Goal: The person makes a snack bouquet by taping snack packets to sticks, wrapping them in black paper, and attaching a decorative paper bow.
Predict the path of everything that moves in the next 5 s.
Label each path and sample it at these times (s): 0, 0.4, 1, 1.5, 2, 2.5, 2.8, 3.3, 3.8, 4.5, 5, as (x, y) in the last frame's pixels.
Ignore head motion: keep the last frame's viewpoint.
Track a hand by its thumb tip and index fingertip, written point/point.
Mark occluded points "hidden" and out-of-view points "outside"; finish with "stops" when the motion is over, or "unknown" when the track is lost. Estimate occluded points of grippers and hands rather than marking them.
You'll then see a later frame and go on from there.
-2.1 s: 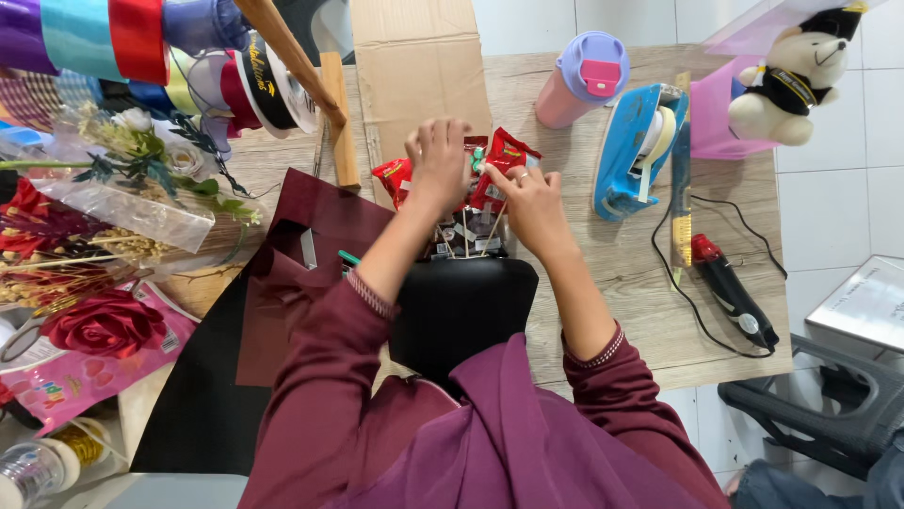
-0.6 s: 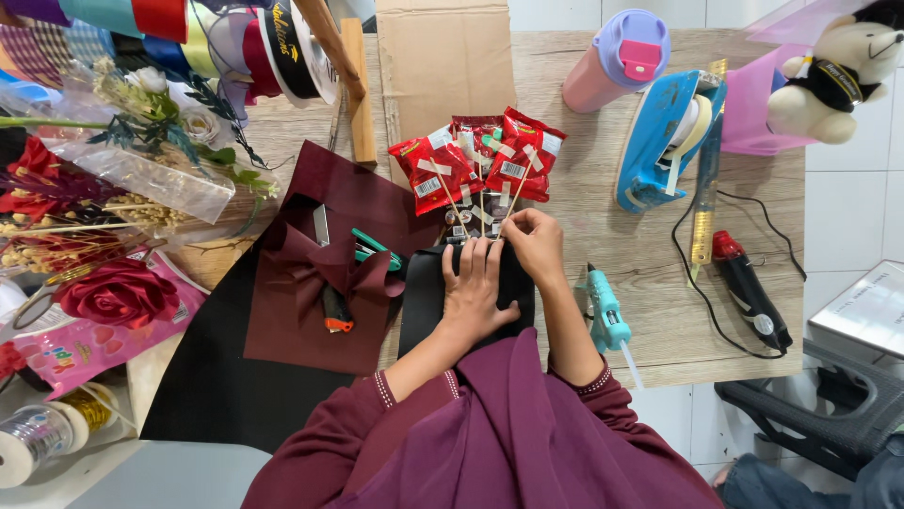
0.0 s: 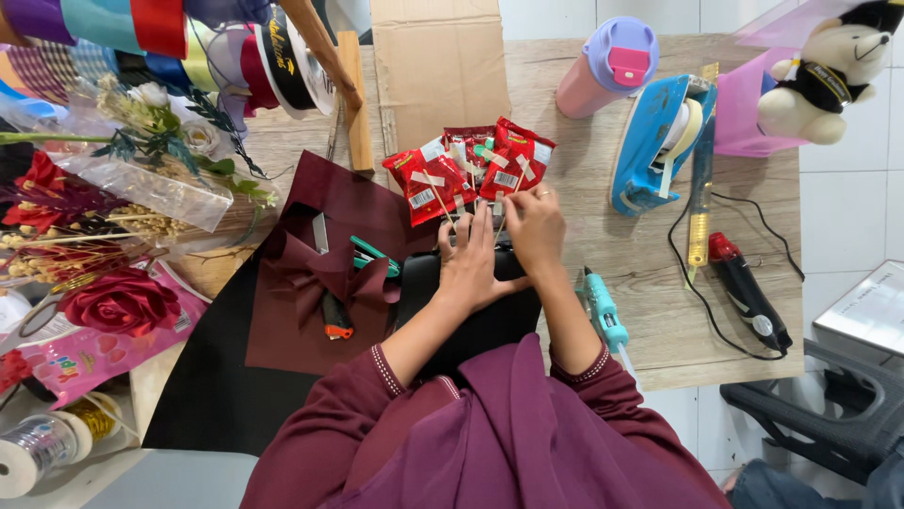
snack bouquet with black paper wrap: (468, 243) (468, 243) (468, 246) (468, 247) (470, 249) (469, 250) (464, 250) (463, 255) (472, 269) stops
red snack packet on a stick: (516, 160) (517, 160) (513, 161) (514, 164) (516, 169) (515, 169) (519, 157) (524, 100) (548, 85) (558, 93) (542, 88)
left hand: (531, 284)/(488, 211) (516, 289)/(491, 211) (527, 289)/(485, 213) (527, 266)/(487, 205) (514, 259)/(496, 208) (519, 303)/(497, 255) (513, 314)/(495, 261) (514, 314)/(493, 278) (526, 332)/(508, 305) (518, 315)/(507, 306) (523, 318)/(506, 299)
right hand: (503, 202)/(508, 201) (496, 207)/(505, 210) (503, 201)/(507, 202) (506, 211)/(512, 210) (504, 208)/(515, 217) (494, 240)/(502, 237) (498, 226)/(501, 225) (507, 184)/(509, 183) (519, 192)/(523, 189) (532, 202)/(530, 205) (522, 195)/(523, 196)

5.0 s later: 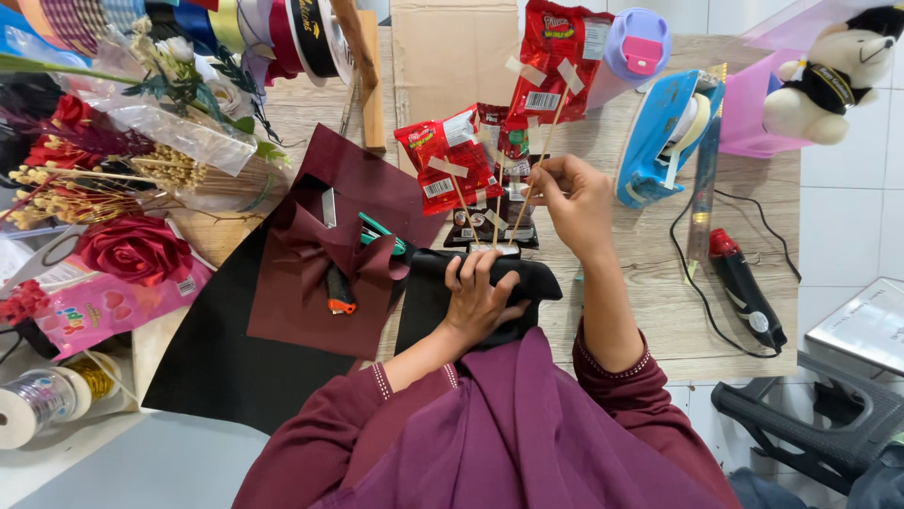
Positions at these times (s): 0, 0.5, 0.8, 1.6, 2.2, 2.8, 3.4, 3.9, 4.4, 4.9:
red snack packet on a stick: (559, 64) (570, 67) (574, 67) (565, 110) (542, 142) (534, 163) (530, 163) stops
right hand: (535, 169)/(535, 171) (540, 177)/(538, 178) (542, 177)/(542, 178) (526, 199)/(526, 205) (511, 221)/(512, 225) (501, 237)/(504, 235) stops

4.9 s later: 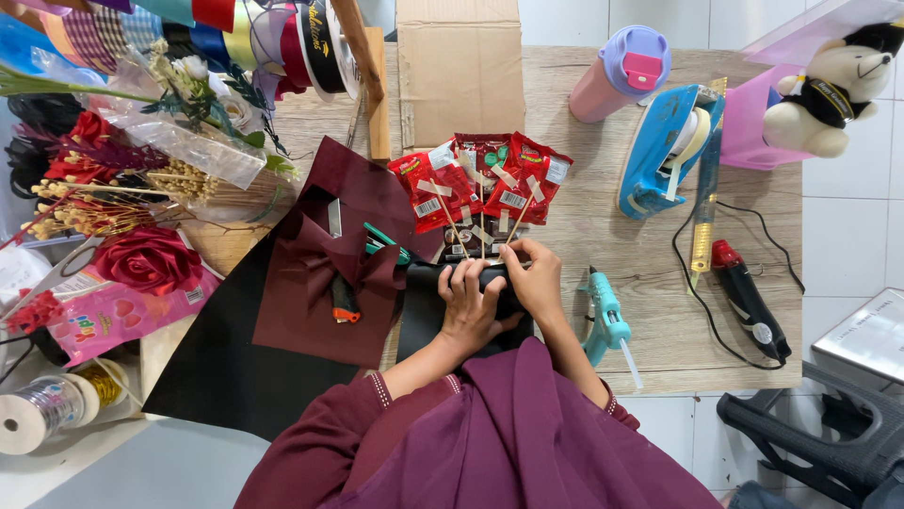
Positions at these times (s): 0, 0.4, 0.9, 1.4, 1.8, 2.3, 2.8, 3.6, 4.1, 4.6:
snack bouquet with black paper wrap: (473, 254) (475, 254) (475, 255) (471, 251) (468, 250) (470, 249) (467, 243) (475, 245) (507, 223) (502, 194)
red snack packet on a stick: (528, 180) (528, 181) (527, 180) (516, 177) (515, 177) (516, 157) (504, 165) (516, 171) (544, 125) (434, 82)
left hand: (516, 314)/(501, 283) (516, 312)/(501, 283) (515, 312)/(500, 283) (512, 308)/(495, 273) (510, 309)/(494, 272) (513, 225)/(494, 181) (517, 228)/(482, 167) (497, 282)/(469, 230) (515, 303)/(478, 229) (487, 220)/(475, 215)
right hand: (503, 248)/(503, 250) (503, 248)/(504, 251) (504, 247)/(504, 250) (511, 220)/(519, 229) (492, 226)/(516, 222) (495, 174)/(506, 175) (491, 166)/(504, 173) (517, 270)/(556, 256) (492, 272)/(516, 256) (459, 280)/(479, 240)

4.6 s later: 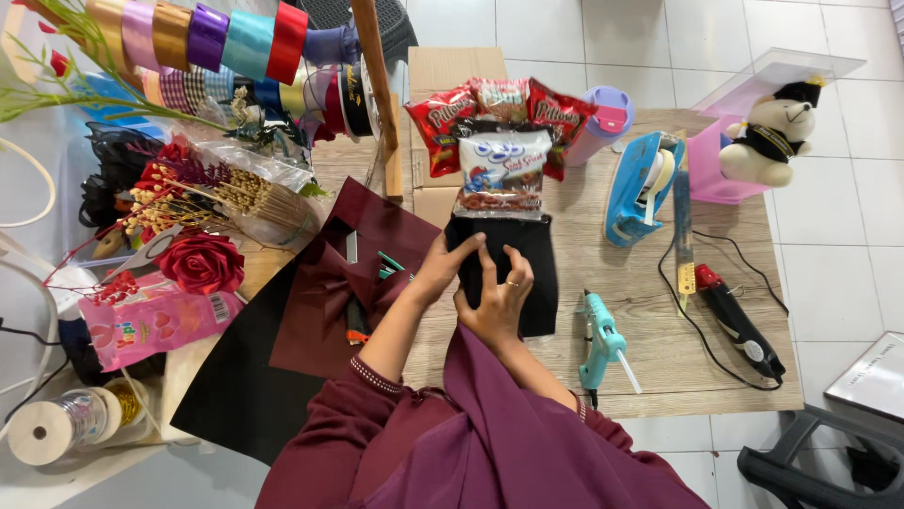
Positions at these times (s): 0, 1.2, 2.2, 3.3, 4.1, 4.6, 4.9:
snack bouquet with black paper wrap: (500, 212) (476, 229) (511, 127) (485, 236) stops
red snack packet on a stick: (442, 124) (430, 161) (434, 25) (435, 177) (444, 195) (440, 170) (440, 172)
left hand: (487, 235)/(478, 233) (474, 215)/(445, 168) (511, 196)/(489, 162) (459, 250)/(455, 213) (463, 155)/(462, 138) (455, 229)/(448, 210) (444, 259)/(443, 226)
right hand: (464, 289)/(481, 249) (450, 242)/(478, 189) (496, 228)/(546, 168) (464, 307)/(508, 270) (453, 298)/(507, 272) (457, 248)/(492, 198) (508, 271)/(538, 238)

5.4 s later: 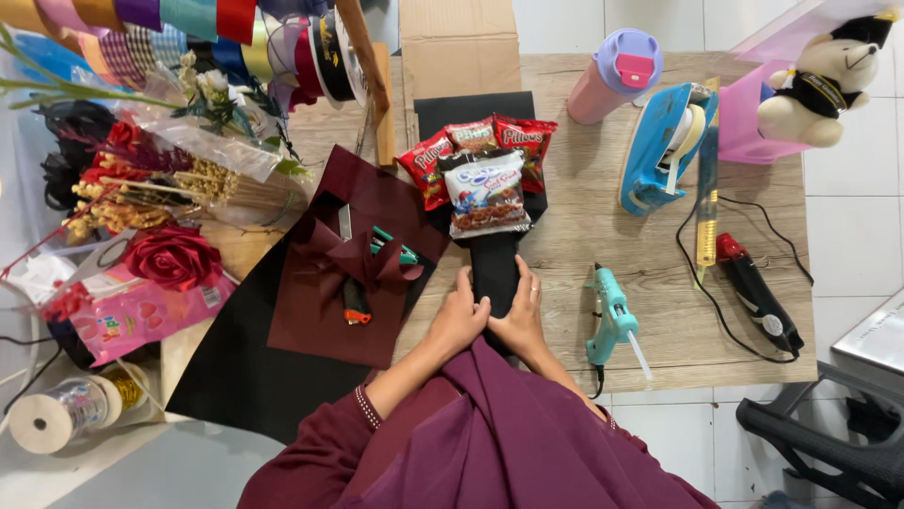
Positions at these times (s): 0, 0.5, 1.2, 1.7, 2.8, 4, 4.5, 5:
snack bouquet with black paper wrap: (489, 223) (489, 227) (491, 230) (488, 232) (489, 226) (485, 214) (499, 201) (490, 221)
red snack packet on a stick: (428, 165) (434, 174) (436, 168) (437, 172) (439, 164) (445, 153) (512, 111) (507, 117)
left hand: (489, 301)/(471, 268) (501, 233)/(489, 196) (417, 189)/(419, 147) (415, 182)/(432, 136) (519, 247)/(500, 198) (526, 223)/(473, 174) (452, 170)/(441, 142) (430, 182)/(433, 169)
right hand: (479, 312)/(517, 257) (505, 236)/(524, 199) (537, 185)/(566, 172) (527, 153)/(542, 155) (533, 160)/(551, 160) (520, 139)/(528, 145) (474, 181)/(455, 136) (447, 146)/(445, 139)

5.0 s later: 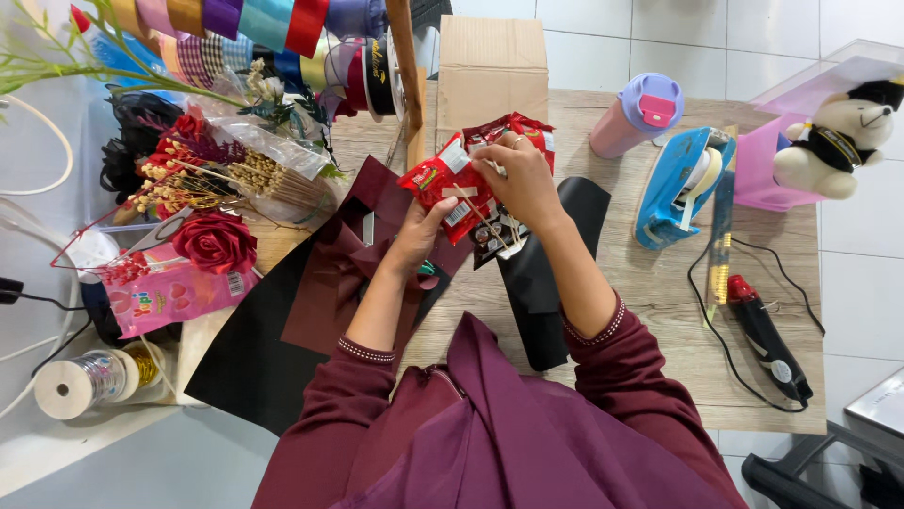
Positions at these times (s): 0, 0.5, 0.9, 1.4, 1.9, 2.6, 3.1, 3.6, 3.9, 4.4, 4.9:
snack bouquet with black paper wrap: (508, 238) (508, 242) (504, 252) (500, 257) (500, 258) (499, 260) (494, 255) (498, 249) (498, 249) (494, 256) (488, 260)
red snack packet on a stick: (534, 141) (539, 146) (552, 164) (536, 170) (539, 171) (513, 178) stops
small strip of masking tape: hidden hidden hidden hidden hidden hidden hidden (689, 217) (691, 216) (601, 212) (466, 220)
left hand: (456, 195)/(460, 183) (457, 197)/(460, 184) (456, 204)/(457, 195) (439, 188)/(447, 188) (439, 193)/(445, 191) (487, 163)/(478, 175) (477, 156)/(475, 141) (654, 252)/(680, 222) (658, 253)/(685, 218) (480, 207)/(476, 195) (448, 231)/(435, 206)
right hand: (476, 163)/(474, 157) (478, 160)/(478, 157) (481, 173)/(482, 174) (477, 181)/(480, 181) (487, 187)/(484, 185) (489, 186)/(485, 184) (578, 193)/(579, 194) (702, 232)/(700, 238) (701, 224)/(703, 233) (599, 212)/(603, 211) (464, 227)/(475, 229)

